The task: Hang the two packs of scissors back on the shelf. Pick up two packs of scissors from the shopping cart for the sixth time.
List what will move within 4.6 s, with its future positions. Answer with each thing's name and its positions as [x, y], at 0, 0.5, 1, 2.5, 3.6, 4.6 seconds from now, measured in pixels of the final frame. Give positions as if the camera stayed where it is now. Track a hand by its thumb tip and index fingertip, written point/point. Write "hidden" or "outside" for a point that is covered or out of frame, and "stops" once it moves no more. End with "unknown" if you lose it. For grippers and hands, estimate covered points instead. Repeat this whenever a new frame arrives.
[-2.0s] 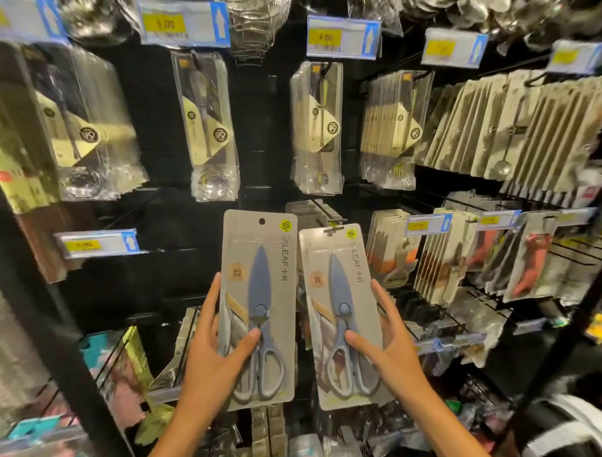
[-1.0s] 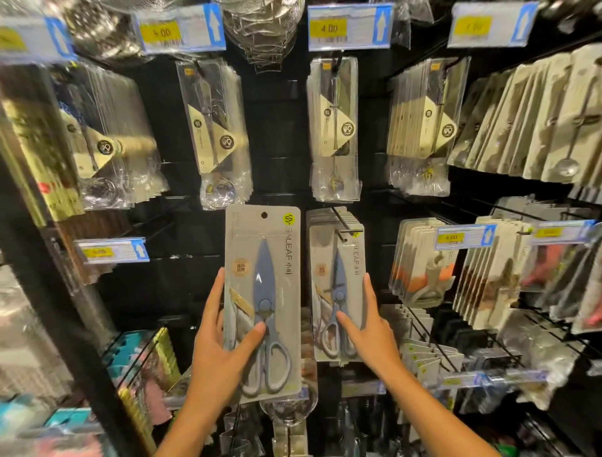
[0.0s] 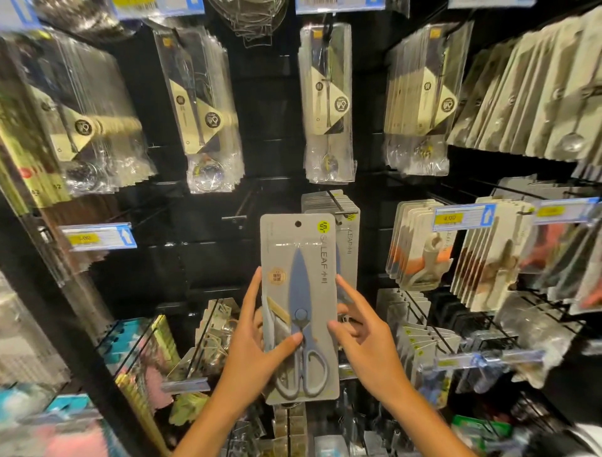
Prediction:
pack of blue kitchen scissors with blade cover: [300, 307] [338, 302] [340, 300] hidden hidden hidden
left hand: [308, 336]/[263, 270] [339, 327]/[301, 259] [341, 323]/[303, 255] outside outside outside
right hand: [331, 322]/[341, 277] [365, 316]/[375, 275] [367, 311]/[372, 271] outside outside outside

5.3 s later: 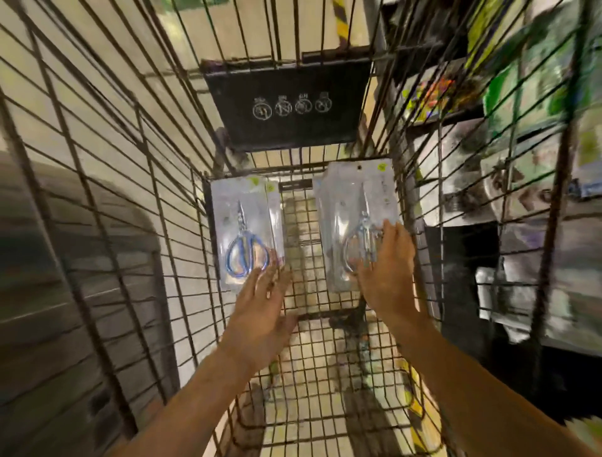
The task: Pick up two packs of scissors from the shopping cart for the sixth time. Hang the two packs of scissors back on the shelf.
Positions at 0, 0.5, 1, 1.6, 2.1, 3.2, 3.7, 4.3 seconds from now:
pack of blue-handled steel scissors: [362, 223] [346, 229] [324, 278] [281, 266] [271, 261] [101, 446] hidden hidden
pack of blue-handled steel scissors: hidden [374, 215] [374, 215] [360, 225] [348, 229] hidden hidden hidden
left hand: [297, 307]/[287, 264] [299, 304]/[292, 264] [310, 302]/[285, 255] [273, 296]/[240, 244] [262, 291]/[232, 240] outside unknown
right hand: [354, 258]/[386, 221] [343, 266]/[388, 221] [337, 310]/[360, 271] [364, 244]/[389, 224] [342, 255]/[399, 225] outside unknown

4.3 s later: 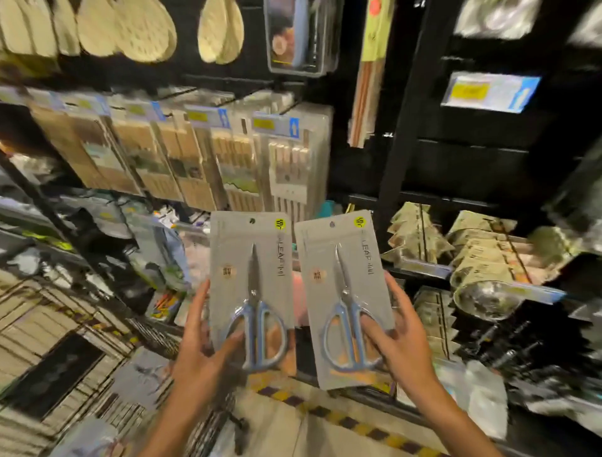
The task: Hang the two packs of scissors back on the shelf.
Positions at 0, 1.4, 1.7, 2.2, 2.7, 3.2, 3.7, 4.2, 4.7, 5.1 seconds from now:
pack of blue-handled steel scissors: [252, 292] [564, 185] [561, 179] [548, 160] [561, 133] [544, 109] [554, 135] [588, 206] outside outside
pack of blue-handled steel scissors: [345, 299] outside outside outside outside outside outside stops
left hand: [242, 331]/[210, 281] [557, 227]/[529, 154] [558, 218]/[521, 146] [540, 196]/[513, 128] [552, 174]/[528, 103] [535, 152]/[509, 81] [540, 174]/[520, 103] [576, 240]/[544, 174] outside/[572, 155] [592, 218]/[547, 165]
right hand: [362, 319]/[384, 273] outside outside outside [586, 197]/outside [555, 172]/[593, 141] [572, 200]/[580, 168] outside outside outside

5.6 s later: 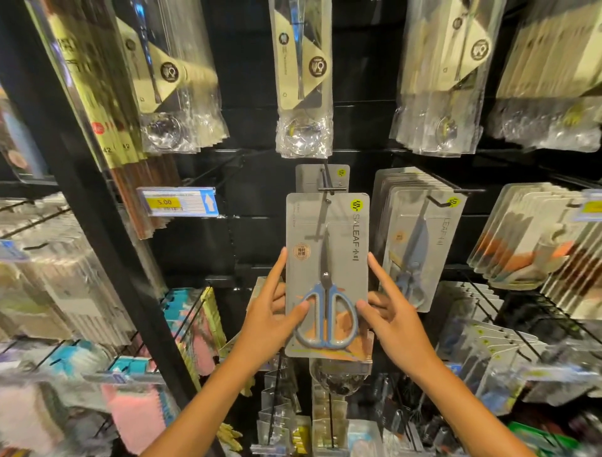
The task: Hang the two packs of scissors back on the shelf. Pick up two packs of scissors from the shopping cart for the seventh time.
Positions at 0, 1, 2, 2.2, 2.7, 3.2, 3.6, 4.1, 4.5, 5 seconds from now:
pack of blue-handled steel scissors: [327, 276] [325, 223] [313, 221] stops
left hand: [310, 302]/[284, 251] [312, 247]/[295, 210] outside/[120, 449] outside outside outside outside outside outside outside
right hand: [360, 301]/[373, 255] [330, 258]/[353, 216] [190, 456]/[170, 417] outside outside outside outside outside outside outside

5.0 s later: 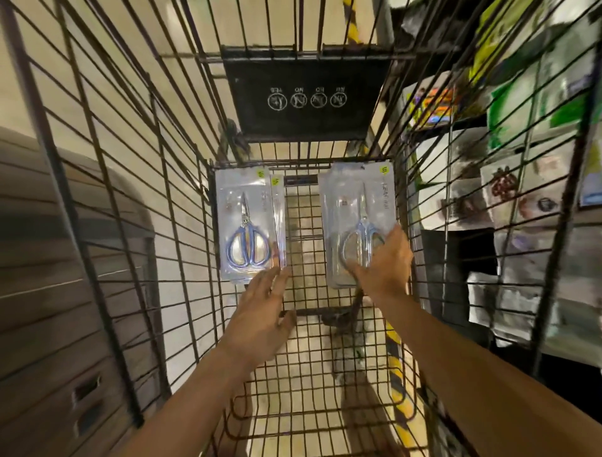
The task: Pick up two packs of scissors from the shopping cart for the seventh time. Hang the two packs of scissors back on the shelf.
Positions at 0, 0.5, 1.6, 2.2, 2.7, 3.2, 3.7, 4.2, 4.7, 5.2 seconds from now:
pack of blue-handled steel scissors: [362, 221] [350, 232] [270, 269] [268, 268] [238, 292] hidden hidden hidden hidden hidden
pack of blue-handled steel scissors: hidden hidden [364, 221] [338, 242] [408, 389] hidden hidden hidden hidden hidden
left hand: [293, 307]/[285, 262] [297, 299]/[289, 255] [267, 291]/[230, 241] [262, 291]/[230, 239] [200, 340]/[142, 242] unknown
right hand: [343, 263]/[394, 227] [359, 261]/[379, 239] [351, 258]/[383, 228] [343, 273]/[366, 252] [378, 377]/[408, 340] unknown

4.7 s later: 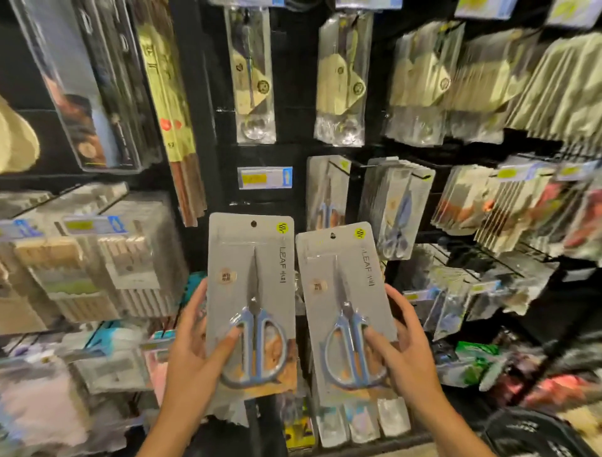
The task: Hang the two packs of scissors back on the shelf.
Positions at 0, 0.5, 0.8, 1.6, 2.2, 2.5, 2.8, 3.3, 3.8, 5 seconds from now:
pack of blue-handled steel scissors: [252, 307] [301, 254] [304, 242] [297, 216] [292, 211] [300, 217] [316, 236] [348, 242] [354, 240] [334, 197]
pack of blue-handled steel scissors: [345, 313] [410, 237] [411, 217] [367, 201] [348, 195] [406, 164] [406, 164] [406, 164] [406, 164] hidden
left hand: [237, 331]/[205, 283] [304, 269]/[276, 229] [310, 256]/[280, 219] [301, 230]/[276, 193] [295, 228]/[270, 186] [309, 229]/[274, 192] [327, 251]/[292, 213] [350, 260]/[326, 211] [352, 255]/[329, 211] [319, 242]/[309, 211]
right hand: [367, 329]/[383, 289] [393, 264]/[405, 234] [391, 245]/[398, 217] [356, 226]/[372, 203] [340, 219]/[356, 195] [346, 217]/[346, 194] [353, 241]/[356, 205] [384, 247]/[388, 213] [389, 241]/[391, 212] [345, 247]/[353, 227]

